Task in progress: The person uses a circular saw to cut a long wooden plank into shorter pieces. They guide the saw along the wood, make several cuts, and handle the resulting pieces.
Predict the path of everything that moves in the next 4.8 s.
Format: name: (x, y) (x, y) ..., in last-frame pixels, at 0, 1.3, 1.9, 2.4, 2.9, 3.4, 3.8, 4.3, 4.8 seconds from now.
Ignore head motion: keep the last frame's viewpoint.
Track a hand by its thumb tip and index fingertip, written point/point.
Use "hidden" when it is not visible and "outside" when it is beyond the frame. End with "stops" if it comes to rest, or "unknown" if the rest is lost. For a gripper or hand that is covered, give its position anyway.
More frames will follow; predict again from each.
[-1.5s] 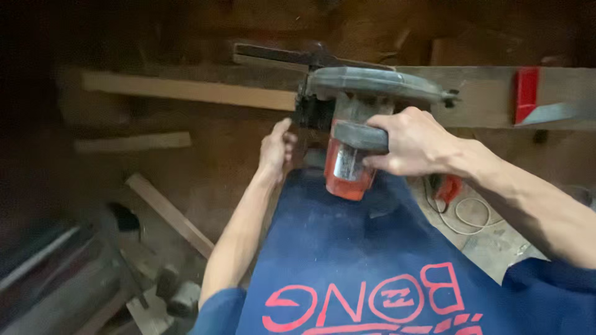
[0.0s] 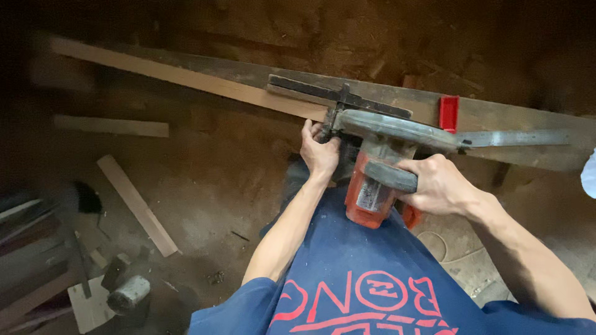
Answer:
red and gray circular saw: (384, 151) (368, 160) (365, 163) (371, 165) (370, 164) (366, 165) (354, 172) (334, 178) (363, 165)
left hand: (337, 137)/(307, 118) (320, 147)/(298, 130) (315, 150)/(291, 131) (323, 148)/(301, 130) (320, 149)/(298, 130) (317, 150)/(294, 130) (306, 158)/(279, 135) (290, 157)/(269, 134) (314, 149)/(290, 128)
right hand: (398, 193)/(394, 177) (386, 203)/(380, 187) (384, 206)/(376, 192) (390, 206)/(380, 189) (389, 205)/(378, 185) (386, 208)/(375, 187) (378, 220)/(366, 196) (356, 221)/(351, 202) (383, 208)/(372, 193)

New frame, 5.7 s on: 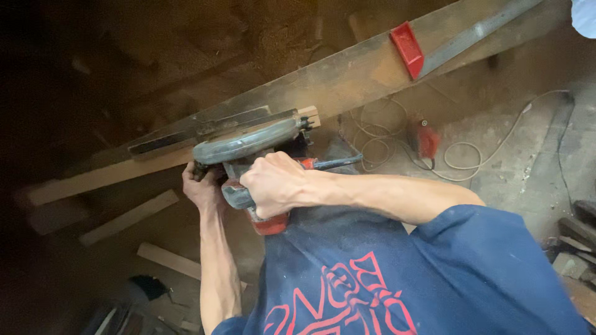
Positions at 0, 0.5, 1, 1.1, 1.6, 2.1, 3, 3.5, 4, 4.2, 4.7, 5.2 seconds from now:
red and gray circular saw: (248, 166) (250, 158) (258, 133) (256, 130) (266, 120) (283, 120) (292, 129) (290, 133) (282, 153) (279, 156) (278, 153) (282, 150)
long wooden plank: (170, 160) (170, 160) (176, 138) (174, 136) (202, 150) stops
left hand: (215, 167)/(199, 159) (216, 162)/(207, 153) (220, 139)/(206, 134) (220, 137)/(206, 132) (227, 130)/(214, 125) (256, 127)/(237, 122) (264, 136)/(239, 132) (260, 140)/(230, 135) (247, 160)/(224, 152) (245, 160)/(222, 152) (243, 159)/(222, 149) (248, 156)/(219, 150)
right hand: (268, 203)/(262, 190) (269, 191)/(264, 181) (303, 87)/(312, 85) (302, 86)/(313, 94) (300, 79)/(310, 74) (277, 158)/(270, 140) (286, 167)/(283, 147) (284, 171)/(282, 150) (268, 196)/(271, 176) (266, 198)/(268, 179) (265, 196)/(268, 176) (269, 192)/(273, 170)

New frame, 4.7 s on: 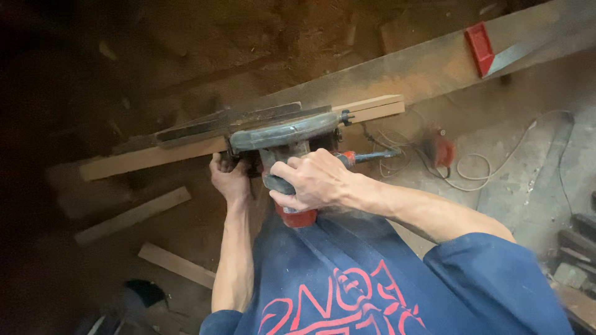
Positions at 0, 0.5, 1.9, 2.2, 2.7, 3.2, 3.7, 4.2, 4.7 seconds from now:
red and gray circular saw: (284, 152) (289, 149) (297, 130) (297, 123) (296, 119) (299, 137) (293, 152) stops
left hand: (244, 159)/(221, 148) (249, 156)/(218, 149) (258, 140)/(236, 133) (260, 132)/(240, 125) (261, 129)/(237, 123) (255, 147)/(236, 138) (251, 158)/(228, 150) (254, 156)/(246, 148) (256, 158)/(244, 148)
right hand: (274, 194)/(278, 172) (279, 189)/(283, 166) (289, 167)/(291, 143) (292, 157)/(293, 133) (295, 155)/(297, 129) (289, 181)/(294, 156) (286, 195)/(294, 171) (290, 192)/(300, 169) (290, 190)/(296, 168)

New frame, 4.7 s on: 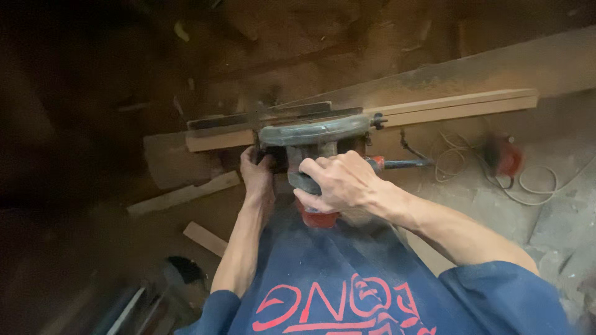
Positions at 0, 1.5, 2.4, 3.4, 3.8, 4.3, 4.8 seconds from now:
red and gray circular saw: (311, 152) (320, 143) (319, 151) (316, 147) (317, 147) (315, 153) (312, 154)
right hand: (298, 192)/(306, 170) (310, 184)/(314, 163) (307, 192)/(315, 170) (304, 190)/(311, 169) (305, 191)/(313, 169) (301, 196)/(310, 173) (300, 199)/(309, 176)

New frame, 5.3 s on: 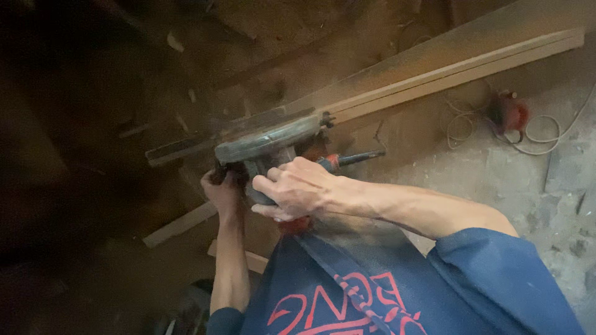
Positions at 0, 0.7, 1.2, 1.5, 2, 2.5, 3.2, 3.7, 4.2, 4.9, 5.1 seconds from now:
red and gray circular saw: (270, 160) (269, 161) (492, 39) outside outside outside outside outside outside outside outside
long wooden plank: (402, 91) (402, 91) (402, 91) (407, 55) (445, 28) (408, 19) (393, 48) (348, 68) (342, 100) (366, 128) (366, 128)
left hand: (232, 169)/(218, 168) (225, 170)/(204, 172) (297, 106)/(285, 93) (445, 93)/(427, 48) (523, 33)/(469, 12) (486, 115)/(444, 92) (516, 82)/(471, 87) (486, 44)/(438, 81) (477, 67)/(446, 96) (549, 109)/(498, 108) (563, 108)/(503, 111)
right hand: (257, 211)/(266, 186) (291, 213)/(294, 174) (534, 77)/(517, 60) outside outside outside outside outside outside outside outside

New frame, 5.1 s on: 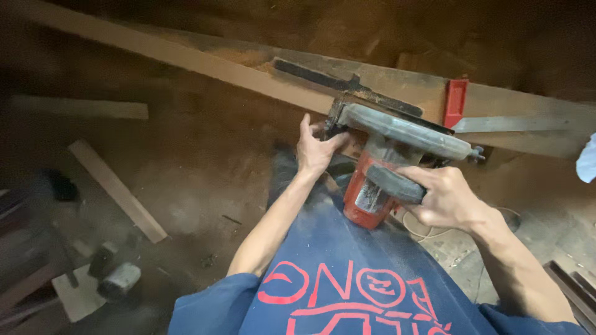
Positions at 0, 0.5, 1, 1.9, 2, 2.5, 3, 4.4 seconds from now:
red and gray circular saw: (389, 151) (380, 150) (377, 147) (379, 149) (379, 150) (381, 149) (365, 157) (361, 153)
left hand: (345, 137)/(306, 114) (328, 133)/(293, 111) (325, 132)/(292, 112) (327, 133)/(300, 111) (327, 131)/(304, 111) (329, 132)/(302, 109) (315, 139)/(293, 117) (313, 135)/(288, 113)
right hand: (403, 203)/(394, 172) (397, 200)/(391, 175) (402, 194)/(392, 174) (401, 193)/(391, 173) (401, 193)/(390, 173) (399, 195)/(393, 172) (389, 208)/(385, 187) (387, 201)/(386, 184)

